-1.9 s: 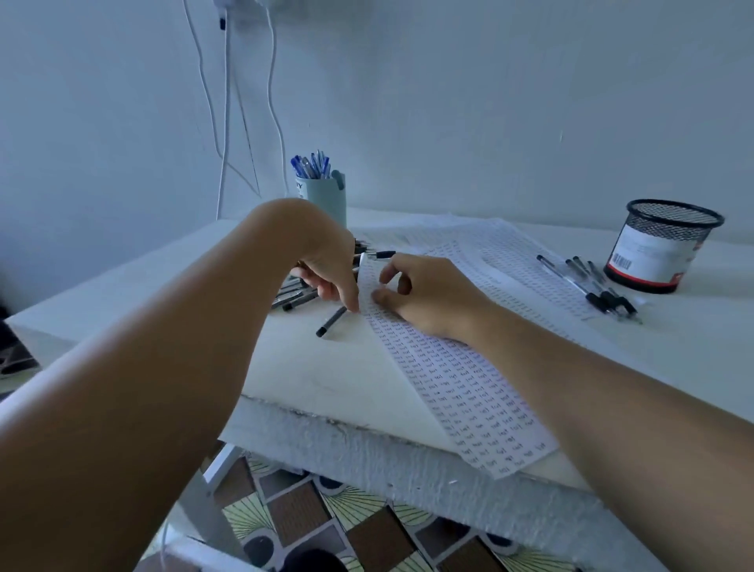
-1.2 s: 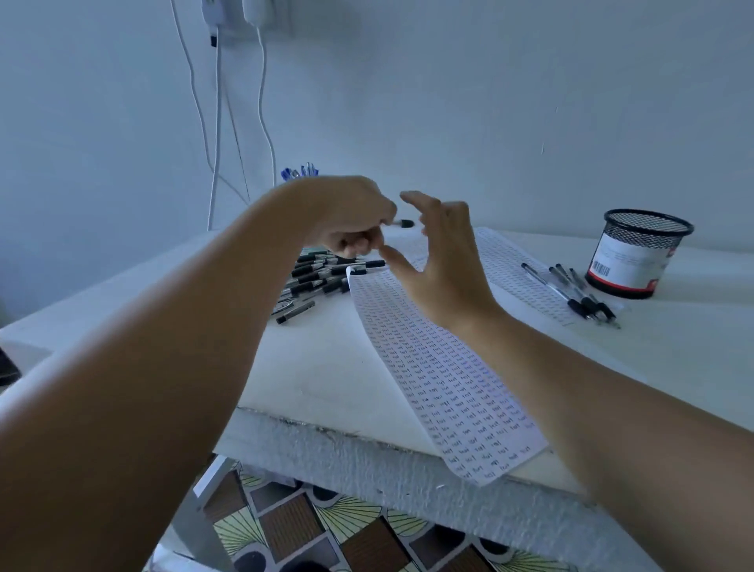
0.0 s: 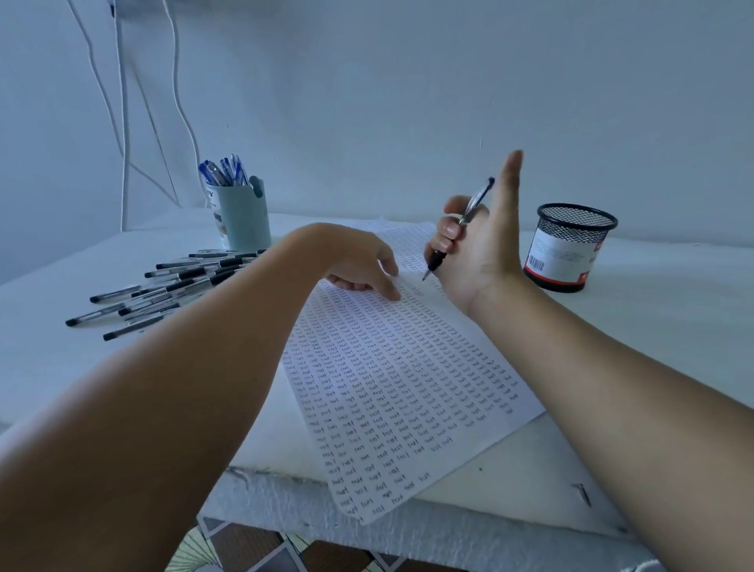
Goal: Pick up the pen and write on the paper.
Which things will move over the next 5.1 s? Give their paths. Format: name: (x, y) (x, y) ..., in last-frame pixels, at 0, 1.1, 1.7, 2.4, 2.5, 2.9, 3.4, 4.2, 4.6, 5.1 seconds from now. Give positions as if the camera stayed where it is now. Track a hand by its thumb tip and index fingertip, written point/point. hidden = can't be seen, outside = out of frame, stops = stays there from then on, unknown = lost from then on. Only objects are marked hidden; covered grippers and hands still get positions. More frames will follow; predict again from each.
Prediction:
clear pen with black grip: (462, 224) (468, 254) (479, 259) (468, 258) stops
left hand: (402, 299)/(396, 276) (402, 267)/(411, 247) (423, 286)/(417, 278) stops
right hand: (498, 160)/(456, 213) (420, 265)/(421, 276) (429, 275)/(440, 281) (423, 272)/(430, 276) (427, 271)/(432, 277) (427, 273)/(431, 281) (429, 273)/(432, 281) (429, 272)/(434, 281) stops

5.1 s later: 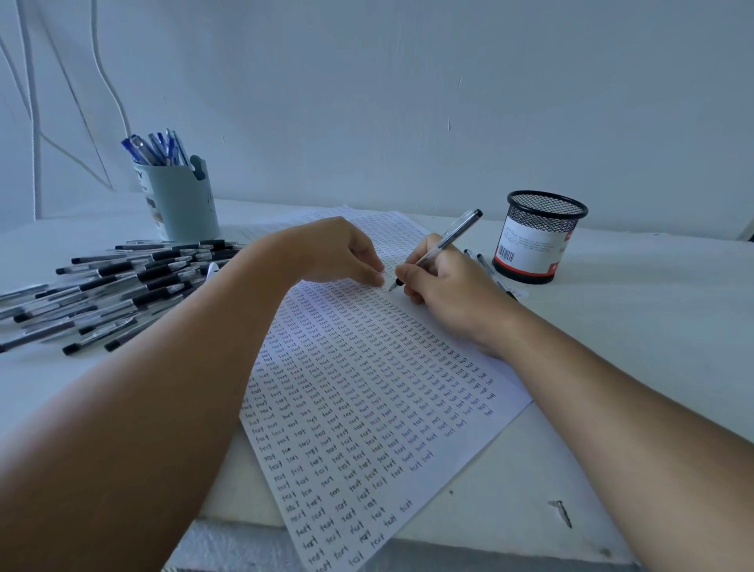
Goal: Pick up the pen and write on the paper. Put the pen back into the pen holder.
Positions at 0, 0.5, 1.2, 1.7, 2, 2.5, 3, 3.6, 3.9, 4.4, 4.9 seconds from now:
clear pen with black grip: (437, 250) (486, 221) (439, 265) (435, 271) (430, 279) (418, 300) (418, 300) (418, 300) (418, 300) hidden hidden
clear pen with black grip: hidden hidden hidden hidden hidden (146, 313) (162, 297) (286, 267) (345, 252) (439, 228) (422, 239)
white paper sheet with handwriting: (358, 390) (358, 390) (358, 390) (358, 390) (358, 390) (358, 390) (342, 393) (355, 371) (355, 371) (355, 371) (333, 376)
left hand: (387, 281)/(382, 271) (384, 281)/(382, 271) (385, 281)/(382, 270) (363, 282)/(360, 263) (320, 273)/(317, 260) (189, 310)/(160, 300) (198, 279)/(153, 284) (280, 198)/(256, 177) (331, 234)/(315, 224) (375, 288)/(377, 261) (352, 292)/(365, 269)
right hand: (397, 261)/(403, 273) (446, 227)/(433, 236) (439, 259)/(444, 273) (458, 264)/(445, 259) (362, 258)/(371, 238) (181, 319)/(211, 285) (211, 299)/(232, 252) (274, 212)/(278, 226) (367, 153)/(369, 206) (442, 169)/(422, 194) (417, 230)/(386, 238)

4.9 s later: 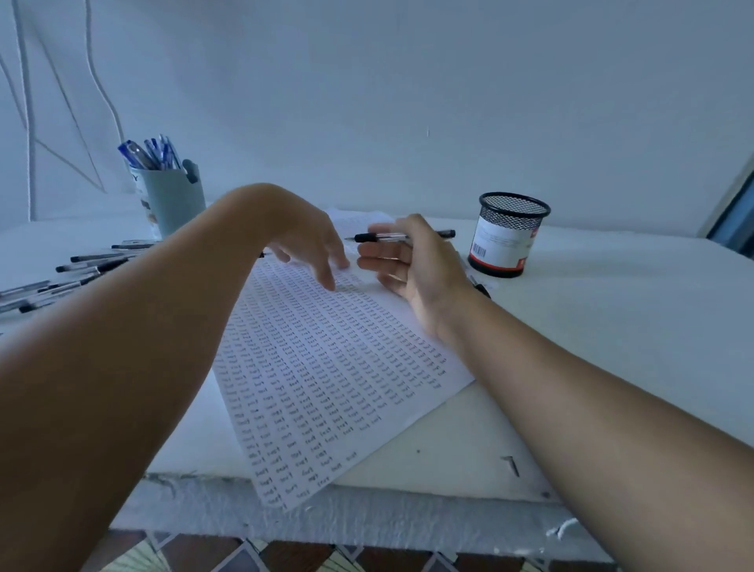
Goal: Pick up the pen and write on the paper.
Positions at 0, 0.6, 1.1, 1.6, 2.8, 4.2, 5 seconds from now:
clear pen with black grip: (401, 237) (407, 246) (409, 244) (407, 249) (409, 247) (406, 247) (427, 201)
left hand: (337, 287)/(350, 265) (344, 268)/(348, 259) (363, 271)/(343, 266) stops
right hand: (396, 229)/(368, 236) (364, 264)/(365, 270) (369, 259)/(375, 265) (368, 261)/(375, 270) (371, 260)/(377, 268) (371, 260)/(377, 269) (418, 206)/(417, 195)

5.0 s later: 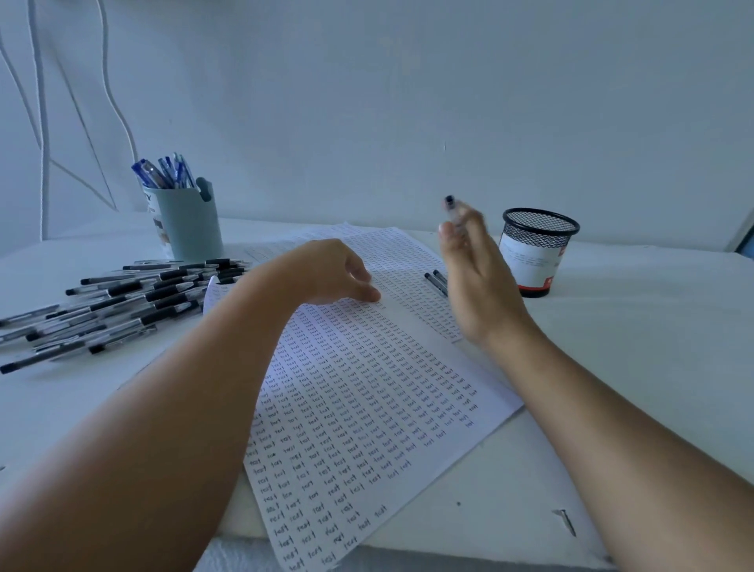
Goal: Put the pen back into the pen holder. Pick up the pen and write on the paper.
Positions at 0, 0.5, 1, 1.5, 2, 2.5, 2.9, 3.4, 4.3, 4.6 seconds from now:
clear pen with black grip: (456, 221) (437, 279) (438, 289) (440, 300) (440, 300) (440, 300) hidden hidden hidden hidden
clear pen with black grip: hidden hidden hidden (161, 363) (186, 251) (283, 217) (371, 187) (430, 249) (435, 274) (434, 273)
white paper sheet with handwriting: (353, 401) (353, 401) (353, 401) (353, 401) (353, 401) (353, 401) (353, 401) (342, 381) (351, 398) (351, 398)
left hand: (383, 295)/(369, 278) (384, 294)/(372, 278) (341, 282)/(331, 268) (194, 335)/(162, 330) (175, 237)/(137, 255) (294, 268)/(290, 230) (344, 289)/(335, 232) (351, 341)/(353, 292) (372, 296)/(361, 285) (380, 296)/(360, 288)
right hand: (444, 224)/(440, 213) (429, 281)/(435, 267) (382, 288)/(386, 262) (217, 319)/(231, 290) (230, 324)/(252, 247) (305, 271)/(291, 268) (374, 183)/(389, 236) (435, 183)/(422, 232) (383, 279)/(389, 290) (387, 282)/(394, 291)

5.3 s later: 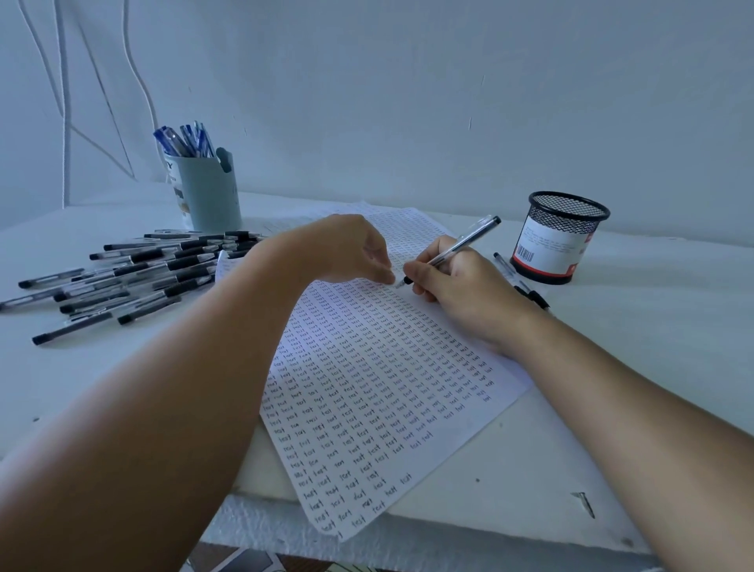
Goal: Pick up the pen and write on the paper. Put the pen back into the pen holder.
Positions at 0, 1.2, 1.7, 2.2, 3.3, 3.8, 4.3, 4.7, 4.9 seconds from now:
clear pen with black grip: (449, 251) (452, 251) (451, 251) (454, 248) (445, 268) (453, 262) (458, 283) stops
white paper sheet with handwriting: (368, 375) (368, 375) (368, 375) (368, 375) (368, 375) (368, 375) (368, 375) (333, 375) (335, 373)
left hand: (396, 275)/(389, 268) (395, 275)/(389, 268) (397, 276)/(389, 267) (396, 274)/(389, 266) (397, 274)/(390, 266) (398, 280)/(391, 268) (271, 264)/(248, 259) (194, 294)/(165, 277) (197, 297)/(172, 281)
right hand: (403, 261)/(410, 274) (407, 261)/(414, 273) (408, 257)/(415, 270) (412, 252)/(418, 266) (443, 264)/(448, 255) (481, 273)/(458, 264) (307, 278)/(308, 261) (252, 301)/(277, 282) (249, 298)/(278, 281)

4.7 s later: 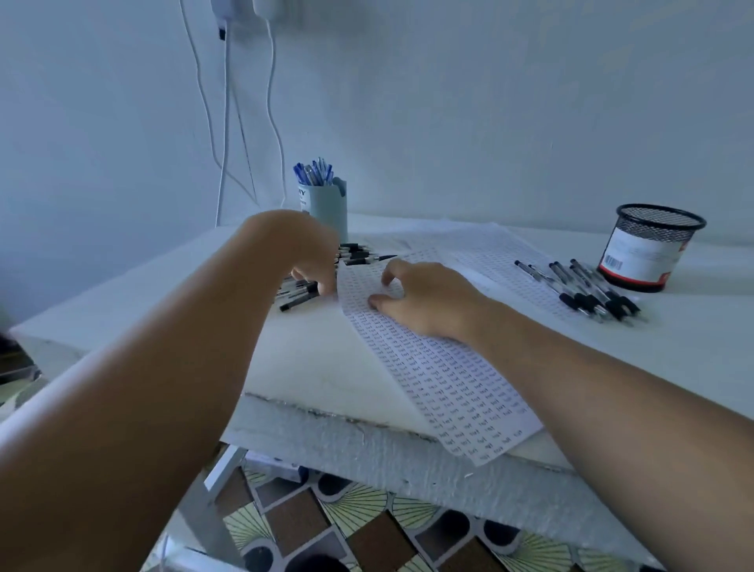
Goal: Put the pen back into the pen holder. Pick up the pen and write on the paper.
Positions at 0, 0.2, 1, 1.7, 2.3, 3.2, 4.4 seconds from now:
clear pen with black grip: (303, 298) (304, 298) (339, 278) (445, 233) (578, 202) (562, 251) (557, 262)
white paper sheet with handwriting: (441, 357) (441, 357) (472, 357) (466, 355) (466, 355) (449, 352) (466, 372)
left hand: (326, 290)/(309, 276) (328, 293)/(312, 280) (348, 270)/(334, 268) (444, 237)/(459, 233) (484, 294)/(485, 278) (482, 317)/(472, 272) (494, 289)/(485, 275)
right hand: (372, 296)/(387, 284) (370, 294)/(388, 283) (409, 287)/(415, 282) (445, 232)/(434, 193) (584, 184)/(556, 203) (532, 240)/(538, 250) (507, 275)/(514, 287)

